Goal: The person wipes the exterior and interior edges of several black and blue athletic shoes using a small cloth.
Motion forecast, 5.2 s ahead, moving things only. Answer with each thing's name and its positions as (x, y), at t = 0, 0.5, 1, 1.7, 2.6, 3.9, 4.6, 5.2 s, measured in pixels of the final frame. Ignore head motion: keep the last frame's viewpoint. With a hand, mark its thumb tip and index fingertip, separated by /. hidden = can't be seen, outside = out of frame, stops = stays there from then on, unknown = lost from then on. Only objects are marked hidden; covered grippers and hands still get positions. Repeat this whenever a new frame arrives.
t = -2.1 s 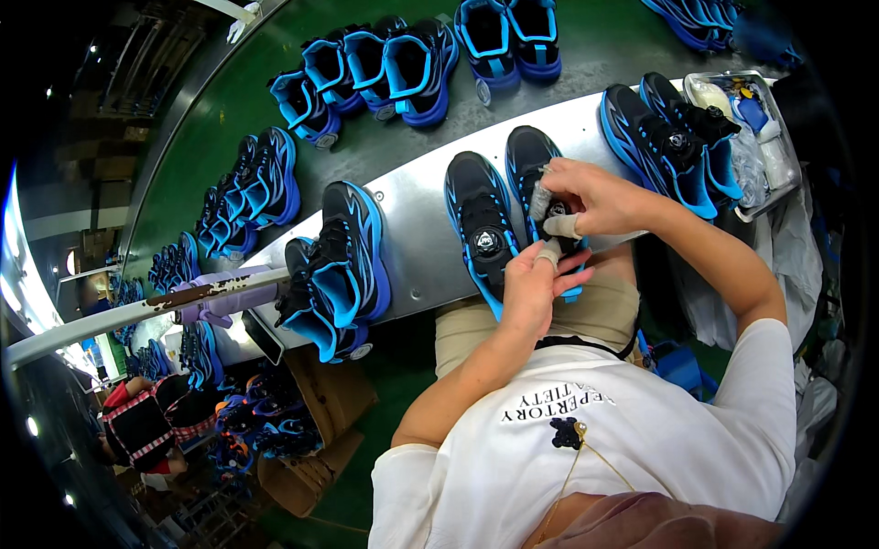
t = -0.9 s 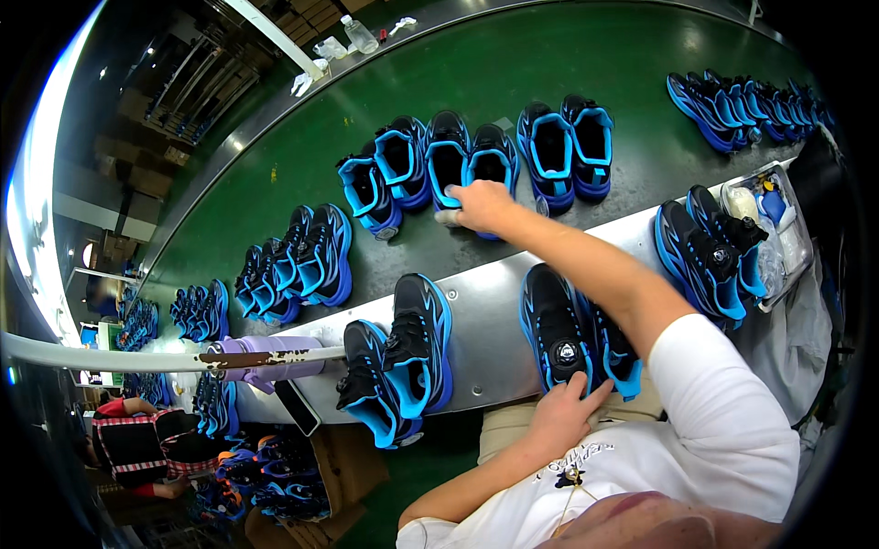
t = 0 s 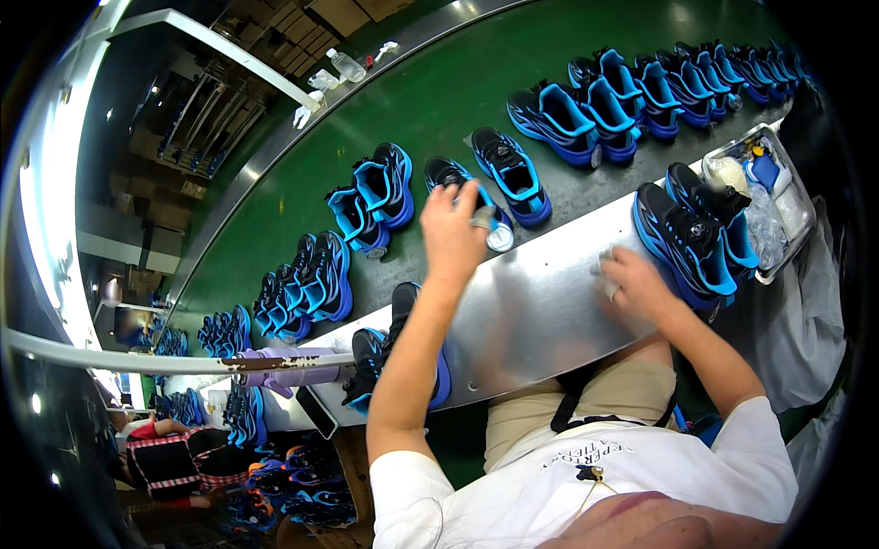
pair of black and blue athletic shoes: (489, 187) (461, 245) stops
pair of black and blue athletic shoes: (371, 200) (379, 204) (487, 270) (564, 331) stops
left hand: (487, 211)/(473, 187) (398, 219)/(377, 213) (517, 332)/(497, 320) (538, 352)/(540, 327) (549, 360)/(559, 347) (553, 351)/(553, 332) (601, 349)/(610, 339) (605, 349)/(612, 334)
right hand: (602, 286)/(601, 274) (610, 307)/(607, 296) (616, 295)/(607, 284) (586, 301)/(584, 276) (591, 350)/(585, 331) (599, 335)/(597, 313) (596, 334)/(595, 308) (600, 328)/(596, 306)

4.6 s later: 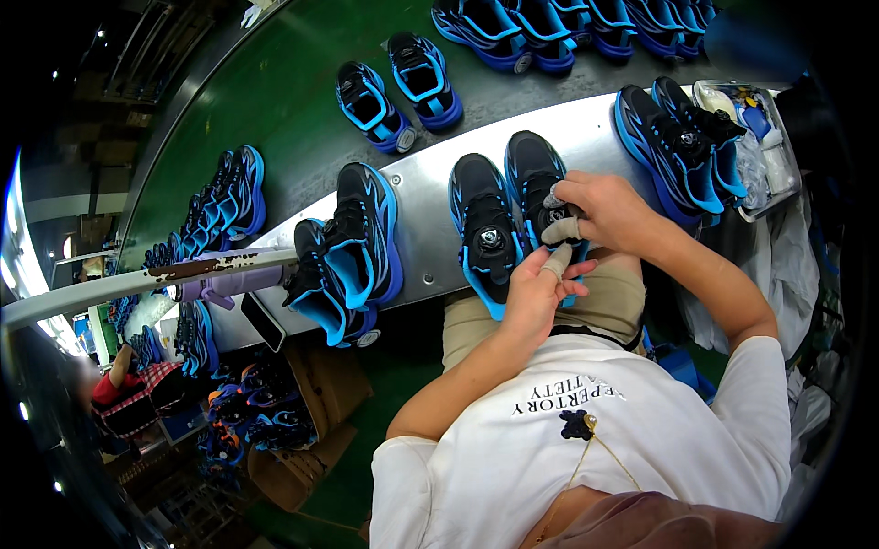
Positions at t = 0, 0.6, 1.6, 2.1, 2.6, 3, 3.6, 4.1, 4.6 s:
pair of black and blue athletic shoes: (516, 222) (518, 222) (523, 216) (525, 229) (528, 226) stops
left hand: (565, 252)/(576, 243) (570, 252)/(577, 237) (573, 272)/(584, 269) (510, 246)/(510, 219) (506, 252)/(503, 212) (514, 252)/(505, 217) (513, 260)/(502, 216) (510, 264)/(505, 229) (520, 260)/(512, 237)
right hand: (560, 234)/(560, 204) (565, 228)/(562, 202) (565, 224)/(562, 204) (490, 165)/(485, 141) (460, 177)/(460, 158) (457, 173)/(456, 159) (455, 166)/(455, 157) stops

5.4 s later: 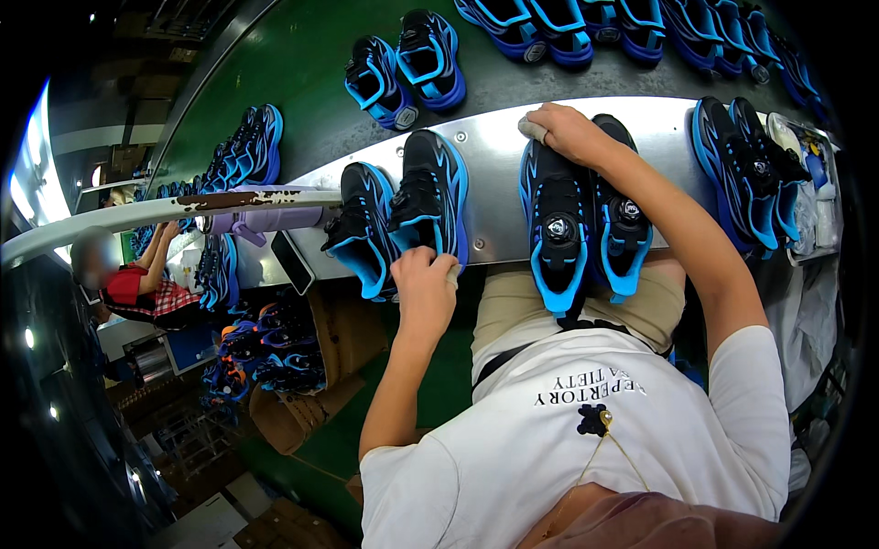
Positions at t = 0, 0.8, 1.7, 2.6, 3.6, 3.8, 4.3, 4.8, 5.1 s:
left hand: (453, 267)/(452, 254) (534, 256)/(556, 269) (566, 249)/(580, 246) (560, 250)/(577, 241) (601, 296)/(606, 275) (623, 255)/(634, 249) (619, 241)/(633, 242) stops
right hand: (532, 129)/(527, 125) (524, 115)/(529, 114) (578, 238)/(559, 211) (586, 236)/(567, 215) (627, 235)/(626, 201) (626, 228)/(627, 201) (636, 207)/(634, 186) (624, 232)/(628, 202) (624, 231)/(628, 199)

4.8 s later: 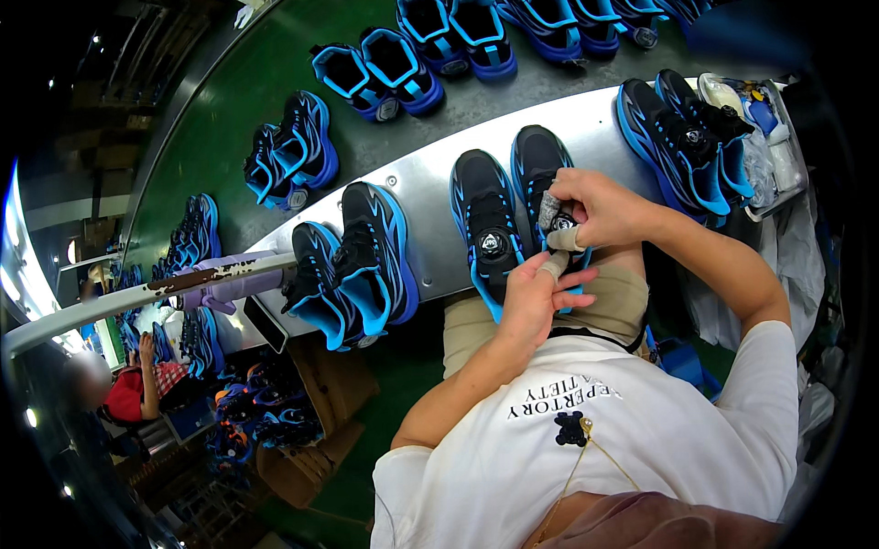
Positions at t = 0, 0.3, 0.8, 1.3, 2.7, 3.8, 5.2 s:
pair of black and blue athletic shoes: (519, 222) (518, 221) (518, 222) (518, 221) (507, 183) (434, 57) (434, 57)
pair of black and blue athletic shoes: (378, 75) (378, 75) (378, 75) (378, 75) (378, 75) (476, 164) (505, 208)
pair of black and blue athletic shoes: (457, 34) (457, 34) (457, 34) (457, 34) (453, 29) (514, 6) (514, 6)
left hand: (560, 257)/(574, 247) (557, 255)/(574, 243) (558, 254)/(573, 241) (559, 251)/(574, 240) (556, 273)/(548, 239) (502, 258)/(501, 223) (505, 219)/(505, 183)
right hand: (559, 241)/(558, 211) (558, 241)/(557, 208) (564, 239)/(554, 210) (566, 236)/(562, 210) (472, 60)/(481, 39) (593, 131)/(594, 128) (574, 230)/(544, 209)

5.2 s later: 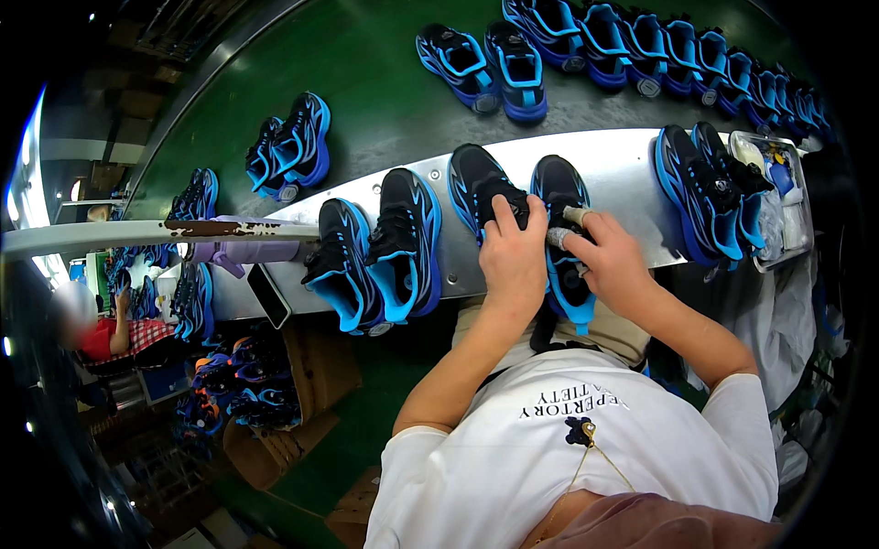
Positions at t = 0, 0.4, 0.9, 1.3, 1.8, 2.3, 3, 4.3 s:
pair of black and blue athletic shoes: (529, 226) (536, 230) (540, 231) (537, 232) (541, 230) (550, 230) stops
left hand: (523, 236)/(529, 202) (509, 246)/(533, 219) (517, 247)/(533, 221) (518, 248)/(532, 215) (525, 229)/(530, 218) (525, 235)/(533, 222) (524, 223)/(527, 206) (593, 274)/(605, 266)
right hand: (586, 258)/(563, 234) (580, 268)/(565, 242) (570, 283)/(565, 240) (585, 267)/(574, 244) (573, 258)/(574, 242) (575, 260)/(581, 238) (579, 264)/(579, 243) (595, 259)/(594, 231)

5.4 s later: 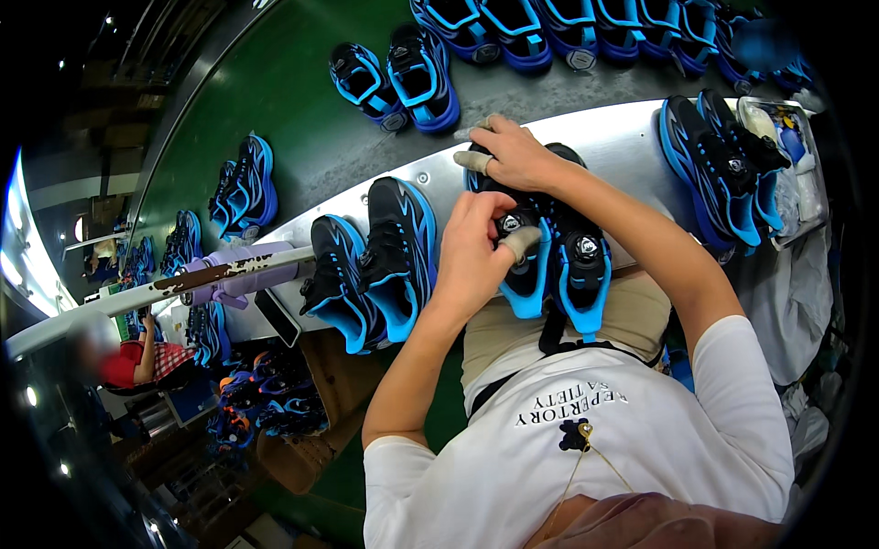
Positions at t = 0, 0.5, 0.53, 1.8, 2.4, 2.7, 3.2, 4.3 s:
left hand: (521, 234)/(515, 203) (524, 244)/(521, 201) (519, 241)/(519, 196) (528, 256)/(521, 225) (536, 251)/(522, 226) (515, 245)/(515, 222) (509, 262)/(529, 255) (511, 263)/(530, 250)
right hand: (463, 165)/(463, 141) (465, 163)/(465, 145) (466, 162)/(465, 144) (463, 165)/(464, 146) (465, 165)/(464, 148) (475, 150)/(474, 136) (519, 248)/(508, 222) (517, 248)/(521, 223)

